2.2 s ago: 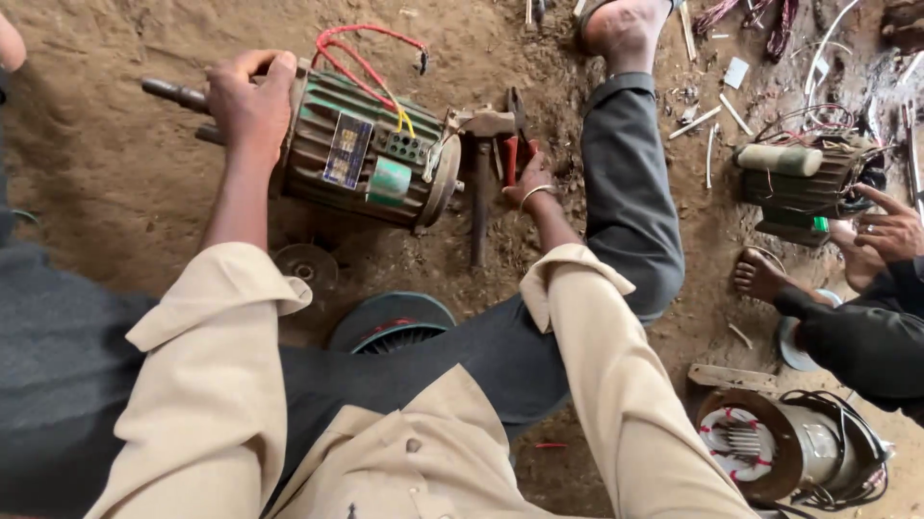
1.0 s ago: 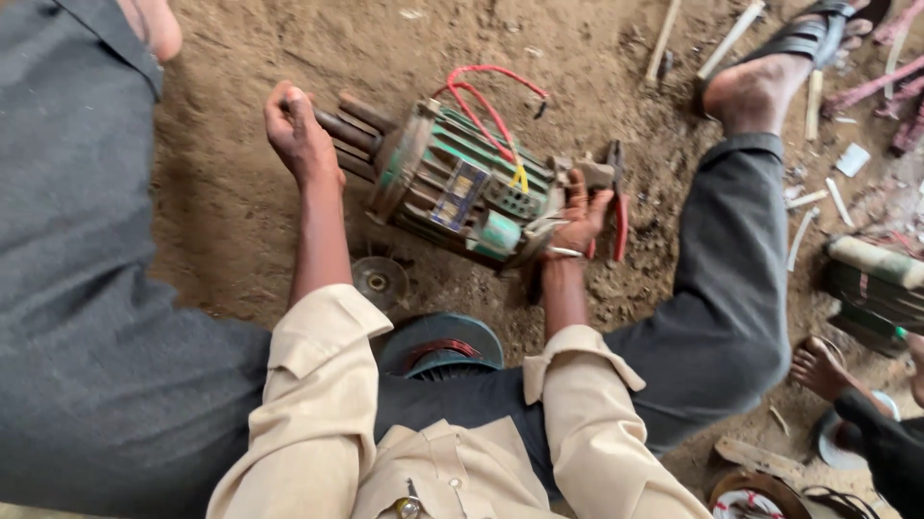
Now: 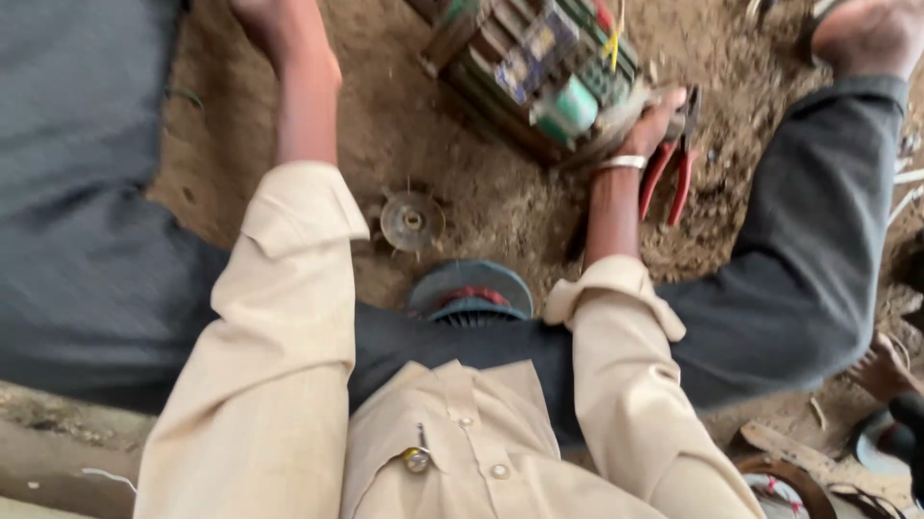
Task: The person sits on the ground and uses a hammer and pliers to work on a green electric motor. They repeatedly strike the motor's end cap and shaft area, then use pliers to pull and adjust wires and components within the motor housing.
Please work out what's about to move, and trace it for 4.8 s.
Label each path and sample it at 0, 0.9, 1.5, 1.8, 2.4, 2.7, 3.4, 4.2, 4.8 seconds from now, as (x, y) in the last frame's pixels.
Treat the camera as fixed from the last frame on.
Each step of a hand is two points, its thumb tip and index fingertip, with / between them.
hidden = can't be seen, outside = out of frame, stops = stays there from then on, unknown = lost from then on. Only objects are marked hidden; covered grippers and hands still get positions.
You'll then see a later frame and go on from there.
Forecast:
green electric motor: (537, 65) (506, 49) (506, 49) (520, 51) (498, 30) (499, 46) (502, 40) (497, 34) (483, 7)
beige plastic cooling fan: (413, 221) (521, 208) (681, 248) (648, 230) (563, 199) (532, 190) stops
metal hammer: (579, 231) (579, 231) (579, 231) (579, 231) (579, 231) (579, 231) (611, 204) (621, 209) (612, 223)
left hand: outside (579, 278)/(527, 189) outside outside outside outside outside outside outside
right hand: (687, 93)/(644, 73) (572, 317)/(590, 209) (709, 278)/(689, 237) (672, 245)/(658, 215) (549, 217)/(575, 192) (544, 195)/(588, 166) (611, 176)/(636, 174) (631, 187)/(615, 199) (626, 187)/(612, 199)

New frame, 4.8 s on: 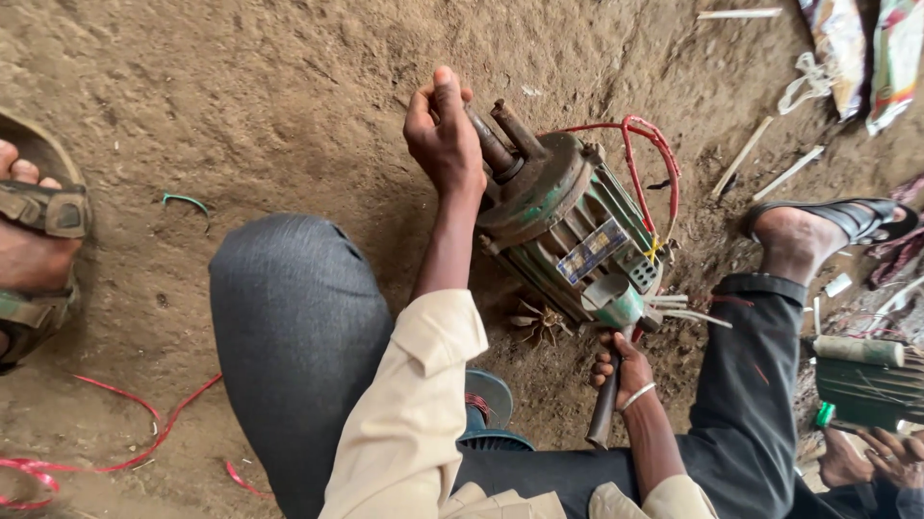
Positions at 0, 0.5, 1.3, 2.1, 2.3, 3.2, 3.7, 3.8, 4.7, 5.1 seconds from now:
green electric motor: (573, 231) (573, 226) (572, 222) (581, 241) (580, 240) (575, 233) (580, 249) stops
metal hammer: (612, 375) (607, 386) (604, 386) (622, 362) (613, 352) stops

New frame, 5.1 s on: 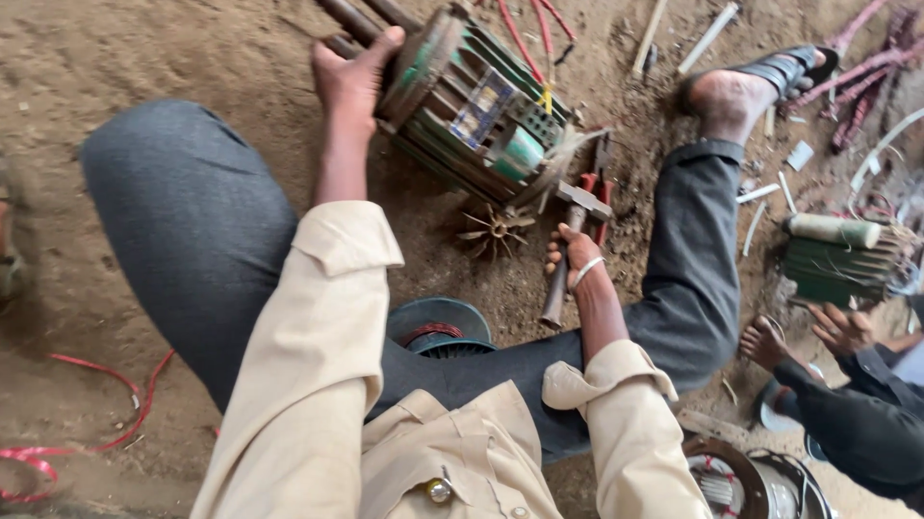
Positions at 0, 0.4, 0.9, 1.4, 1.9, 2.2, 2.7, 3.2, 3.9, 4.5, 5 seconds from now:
green electric motor: (475, 108) (470, 100) (474, 95) (465, 113) (467, 112) (466, 108) (467, 107) (472, 111) (470, 106) (467, 99) (471, 88)
metal hammer: (570, 241) (575, 249) (558, 238) (551, 244) (546, 246) (544, 241) (550, 245) (549, 246) (595, 248) (580, 244) (562, 232)
left hand: (395, 33)/(355, 30) (380, 18)/(342, 24) (372, 9)/(334, 21) outside outside outside outside outside outside outside outside
right hand: (563, 224)/(558, 236) (574, 233)/(563, 241) (548, 238)/(548, 239) (543, 237)/(542, 239) (535, 236)/(533, 239) (537, 233)/(533, 238) (546, 233)/(538, 239) (543, 235)/(537, 241) (581, 235)/(580, 239) (571, 239)/(574, 247) (549, 241)/(553, 239)

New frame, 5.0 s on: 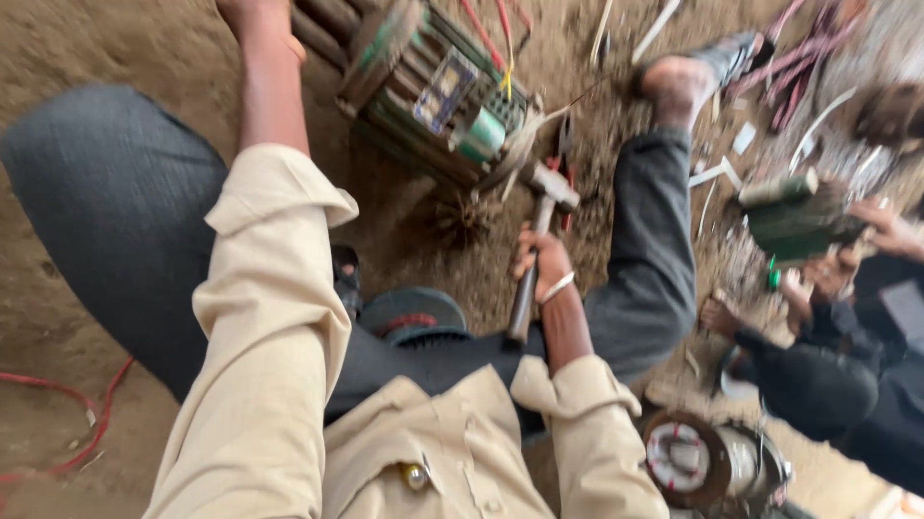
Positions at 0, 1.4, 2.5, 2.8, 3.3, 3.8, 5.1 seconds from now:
green electric motor: (440, 95) (439, 113) (444, 118) (446, 118) (448, 119) (447, 114) (440, 110)
left hand: outside outside outside/(273, 1) outside outside outside outside
right hand: (528, 240)/(531, 237) (534, 231)/(531, 234) (530, 229)/(525, 233) (531, 227)/(526, 232) (532, 226)/(525, 231) (534, 220)/(525, 228) (532, 213)/(529, 224)

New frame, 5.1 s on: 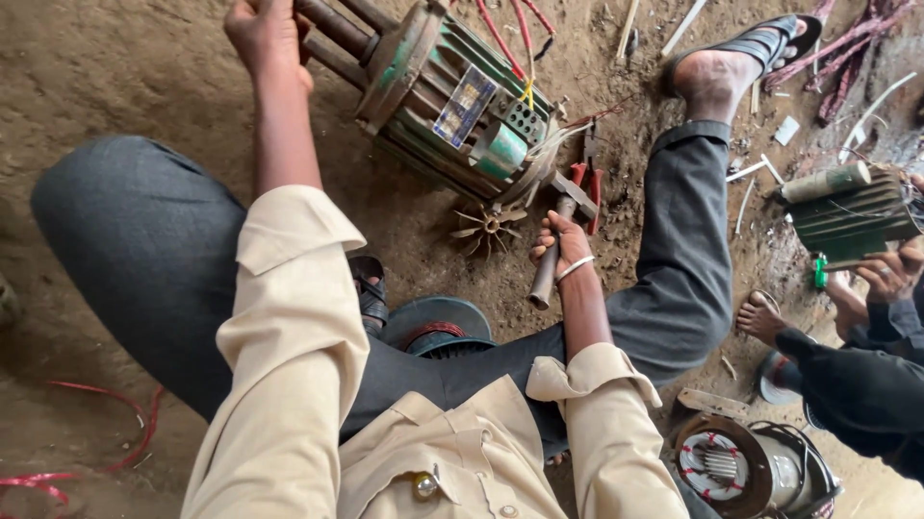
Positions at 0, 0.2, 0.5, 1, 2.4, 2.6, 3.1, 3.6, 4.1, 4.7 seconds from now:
green electric motor: (459, 108) (461, 109) (463, 110) (462, 111) (466, 116) (463, 117) (498, 117) stops
metal hammer: (559, 228) (560, 230) (560, 230) (556, 230) (556, 231) (561, 233) (571, 233) (588, 269) stops
left hand: outside/(273, 2) outside outside outside outside outside outside (456, 216)/(457, 215) (467, 139)/(453, 125) (427, 119)/(420, 111)
right hand: (553, 212)/(550, 224) (553, 212)/(550, 224) (553, 213)/(551, 224) (550, 211)/(549, 223) (551, 214)/(549, 226) (549, 217)/(548, 229) (547, 240)/(565, 239) (512, 226)/(527, 202) (521, 225)/(525, 193) (548, 202)/(554, 193)

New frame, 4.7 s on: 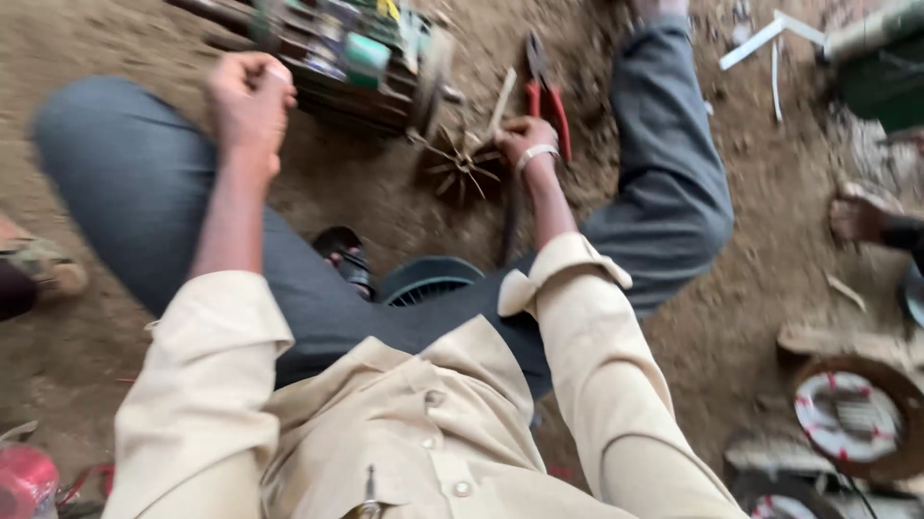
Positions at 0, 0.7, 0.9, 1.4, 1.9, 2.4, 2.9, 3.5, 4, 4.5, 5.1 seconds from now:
green electric motor: (349, 55) (349, 55) (349, 55) (358, 65) (370, 77) (359, 84) (350, 79) (358, 90) (360, 75) (364, 84) (367, 85)
beige plastic cooling fan: (462, 163) (467, 159) (468, 150) (485, 111) (482, 107) (485, 109) (480, 102) (479, 99) (475, 116) stops
metal hammer: (513, 202) (513, 202) (513, 202) (513, 202) (513, 202) (513, 202) (513, 202) (513, 202) (521, 185) (519, 171) (523, 179)
left hand: (283, 73)/(277, 69) (307, 91)/(257, 44) (324, 96)/(247, 20) outside/(156, 20) outside/(164, 13) outside outside (168, 20)/(145, 31) outside outside/(165, 5) (170, 3)/(162, 5)
right hand: (498, 138)/(504, 128) (472, 174)/(480, 145) (481, 158)/(483, 145) (494, 116)/(485, 116) (488, 110)/(482, 112) (479, 127)/(484, 108) (481, 112)/(481, 97) (474, 114)/(478, 102) (514, 179)/(526, 174) (506, 171)/(515, 173) (500, 181)/(514, 177)

